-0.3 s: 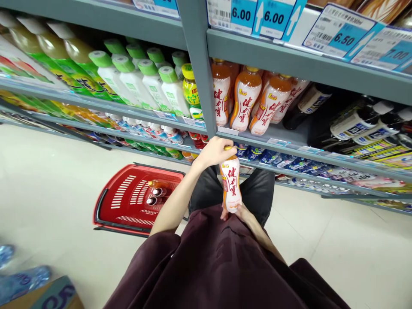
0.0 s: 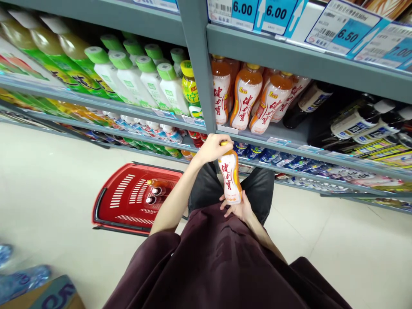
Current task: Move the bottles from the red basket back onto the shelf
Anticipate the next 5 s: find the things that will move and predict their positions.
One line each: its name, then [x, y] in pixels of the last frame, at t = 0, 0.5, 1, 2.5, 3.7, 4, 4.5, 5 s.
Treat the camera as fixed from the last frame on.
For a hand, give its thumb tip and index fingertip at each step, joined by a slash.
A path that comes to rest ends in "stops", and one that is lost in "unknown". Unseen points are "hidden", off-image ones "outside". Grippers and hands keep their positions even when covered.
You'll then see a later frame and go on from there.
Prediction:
orange drink bottle with yellow cap: [229, 174] [231, 174] [232, 173] [280, 160] [288, 110] [294, 107] [289, 114] [289, 114]
left hand: [230, 146]/[229, 150] [226, 143]/[225, 146] [228, 143]/[227, 147] [269, 167]/[272, 157] [223, 187]/[222, 189] [224, 188]/[224, 190] [186, 179]/[188, 180] [152, 188]/[148, 185]
right hand: [242, 191]/[225, 193] [231, 193]/[245, 193] [231, 194]/[245, 193] [260, 170]/[266, 163] [271, 119]/[288, 112] [270, 126]/[291, 115] [252, 186]/[253, 186] [254, 186]/[259, 186]

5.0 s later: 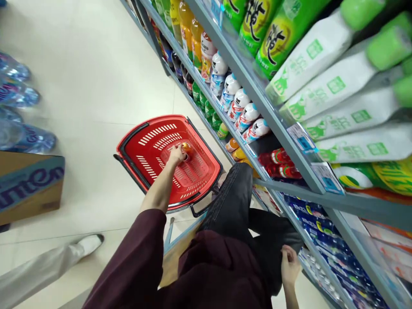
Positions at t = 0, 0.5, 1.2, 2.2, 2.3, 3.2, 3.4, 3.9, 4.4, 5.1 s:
orange drink bottle with yellow cap: [187, 148] [188, 149] [205, 160] [296, 246] [299, 247] [311, 255] [312, 254] [309, 259] [325, 277] outside
left hand: [186, 154]/[184, 147] [190, 149]/[187, 145] [211, 162]/[206, 156] [358, 250]/[335, 240] [358, 246]/[333, 235] [373, 248]/[346, 238] [371, 247]/[346, 238] [378, 262]/[349, 248] [397, 280]/[377, 273] outside
right hand: [285, 248]/[285, 247] [280, 245]/[280, 247] [281, 243]/[278, 241] [259, 265]/[280, 241] [264, 269]/[280, 244] [306, 284]/[284, 249] [303, 284]/[286, 248] [290, 255]/[275, 256] [322, 295]/[290, 262] outside

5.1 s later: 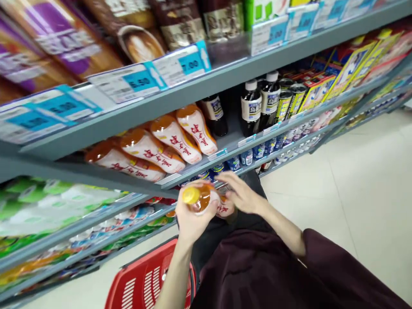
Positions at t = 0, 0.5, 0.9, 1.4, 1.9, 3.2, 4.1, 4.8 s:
orange drink bottle with yellow cap: [207, 201] [217, 198] [211, 194] [209, 175] hidden [198, 119] hidden hidden
dark oolong tea bottle with white cap: [215, 112] [214, 106] [226, 101] [228, 106] stops
left hand: [216, 198]/[203, 187] [221, 201]/[211, 189] [217, 197]/[206, 185] [227, 181]/[213, 166] [246, 207]/[245, 190] [230, 231]/[235, 229] [171, 292]/[167, 295] [171, 269]/[171, 271]
right hand: [222, 192]/[215, 175] [213, 119]/[221, 98] [221, 113]/[229, 97] [223, 196]/[213, 162] unknown

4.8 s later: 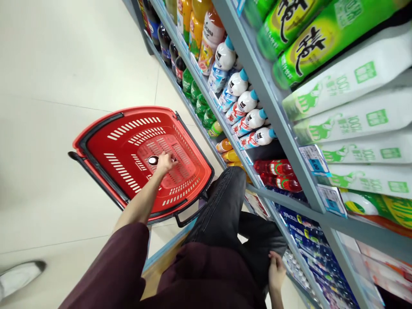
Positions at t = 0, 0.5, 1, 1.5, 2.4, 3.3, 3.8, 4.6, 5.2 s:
dark oolong tea bottle with white cap: [173, 160] [209, 194] [295, 263] [317, 274] [332, 303] outside outside outside outside
left hand: [177, 162]/[174, 161] [212, 202]/[211, 196] outside/[358, 295] [386, 296]/[364, 261] outside/[370, 269] outside outside [261, 230]/[251, 220] [260, 228]/[252, 218]
right hand: [274, 255]/[271, 252] [253, 231]/[251, 225] [263, 271]/[267, 237] [282, 274]/[291, 265] outside/[286, 291] outside/[302, 285] [304, 290]/[314, 278] outside outside

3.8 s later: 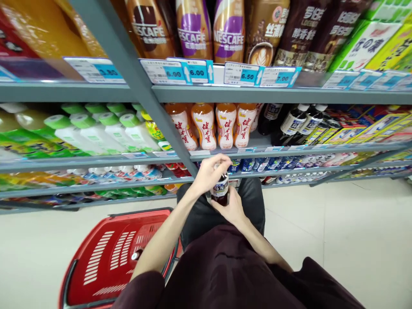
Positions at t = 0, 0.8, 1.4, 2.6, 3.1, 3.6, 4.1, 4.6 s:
dark oolong tea bottle with white cap: [220, 185] [275, 124] [272, 124] hidden hidden hidden hidden [276, 124]
dark oolong tea bottle with white cap: [138, 255] [138, 255] [138, 255] [138, 255] [138, 255] [150, 252] [142, 243] [152, 219]
left hand: [231, 161]/[230, 165] [202, 202]/[204, 203] [202, 201]/[204, 202] [160, 227]/[164, 227] [144, 257]/[138, 258] [152, 251]/[149, 252] [142, 246]/[141, 247] [139, 223]/[134, 222]
right hand: [212, 201]/[223, 187] [260, 131]/[274, 125] [264, 132]/[280, 122] unknown

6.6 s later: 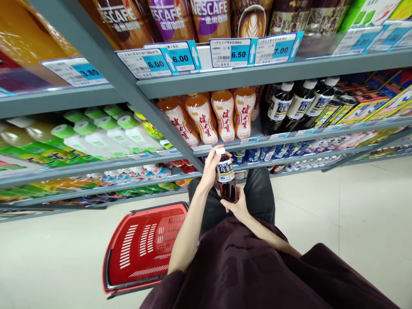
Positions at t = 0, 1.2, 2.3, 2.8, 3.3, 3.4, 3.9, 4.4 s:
dark oolong tea bottle with white cap: [226, 176] [228, 179] [237, 177] [285, 151] [272, 108] [271, 108] [262, 109] [262, 110]
left hand: [220, 154]/[223, 147] [222, 153]/[224, 148] [242, 168]/[242, 168] [249, 193]/[255, 187] [244, 194]/[251, 195] [244, 195]/[251, 195] [247, 196]/[253, 197] [263, 164]/[274, 157]
right hand: [221, 201]/[232, 190] [236, 187]/[222, 197] [232, 188]/[236, 172] [267, 147]/[280, 138] [259, 121]/[282, 106] [257, 118]/[280, 103] [252, 118]/[268, 104] [275, 90]/[285, 82]

